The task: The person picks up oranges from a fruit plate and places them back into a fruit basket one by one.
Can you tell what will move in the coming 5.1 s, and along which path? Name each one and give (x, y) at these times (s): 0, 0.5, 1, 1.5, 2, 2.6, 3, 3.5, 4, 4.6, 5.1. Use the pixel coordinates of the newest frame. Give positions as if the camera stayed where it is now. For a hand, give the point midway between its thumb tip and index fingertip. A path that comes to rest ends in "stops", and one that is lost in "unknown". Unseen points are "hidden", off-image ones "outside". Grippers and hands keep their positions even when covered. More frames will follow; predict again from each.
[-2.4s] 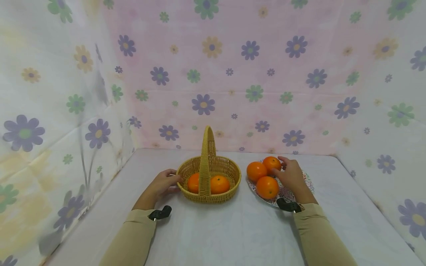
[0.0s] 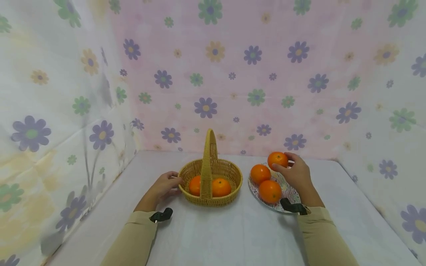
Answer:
orange: (278, 161) (277, 159) (273, 158) (264, 158) (256, 160) (248, 164) (244, 167) (240, 170) (237, 173) (233, 174) (231, 176)
right hand: (275, 159) (273, 156) (269, 155) (261, 155) (254, 158) (246, 161) (241, 164) (236, 168) (233, 170) (229, 172) (227, 174)

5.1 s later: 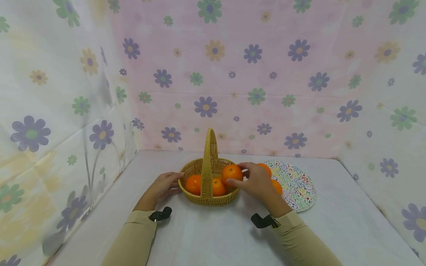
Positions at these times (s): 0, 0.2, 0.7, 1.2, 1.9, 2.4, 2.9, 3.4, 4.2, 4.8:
orange: (232, 175) (230, 176) (227, 180) (223, 183) (222, 185) stops
right hand: (227, 173) (226, 175) (223, 179) (219, 182) (218, 185) (219, 185) (218, 185) (218, 185) (223, 178) (233, 174)

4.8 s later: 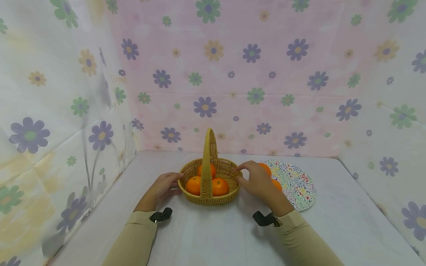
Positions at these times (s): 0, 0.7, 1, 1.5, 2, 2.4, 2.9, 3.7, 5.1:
right hand: (233, 174) (245, 169) (249, 167) (253, 166) (256, 166) (256, 166) (256, 168) (256, 167) (255, 160)

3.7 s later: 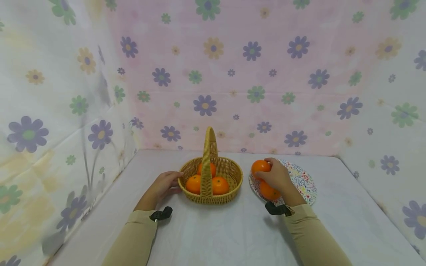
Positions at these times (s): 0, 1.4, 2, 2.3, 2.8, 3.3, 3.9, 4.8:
orange: (261, 169) (260, 162) (252, 162) (248, 164) (241, 167) (234, 170) (232, 172) (230, 176)
right hand: (256, 166) (255, 159) (247, 159) (243, 160) (235, 164) (229, 168) (227, 170) (226, 174)

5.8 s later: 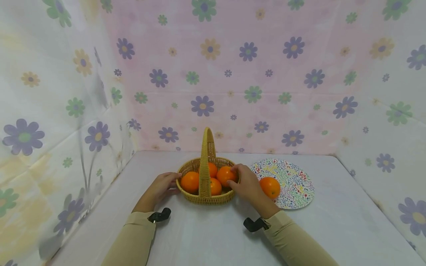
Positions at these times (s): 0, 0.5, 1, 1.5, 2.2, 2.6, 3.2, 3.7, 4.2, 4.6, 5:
orange: (270, 188) (270, 188) (270, 188) (270, 188) (270, 188) (270, 188) (270, 188) (268, 188) (268, 184) (265, 178) (257, 172)
right hand: (225, 176) (226, 174) (227, 172) (241, 167) (255, 167) (259, 173) (264, 178) (262, 183) (263, 178) (261, 173) (254, 167)

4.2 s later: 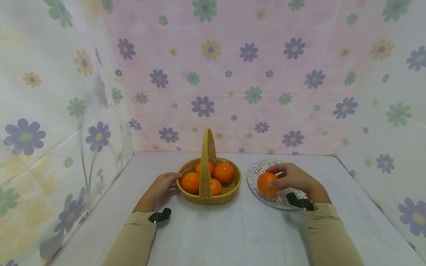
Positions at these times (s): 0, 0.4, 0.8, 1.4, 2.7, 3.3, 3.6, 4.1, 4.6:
orange: (268, 184) (265, 178) (257, 172) (248, 168) (232, 175) (229, 177) stops
right hand: (263, 178) (261, 173) (254, 167) (245, 164) (228, 171) (226, 173) (226, 172) (228, 173) (231, 173)

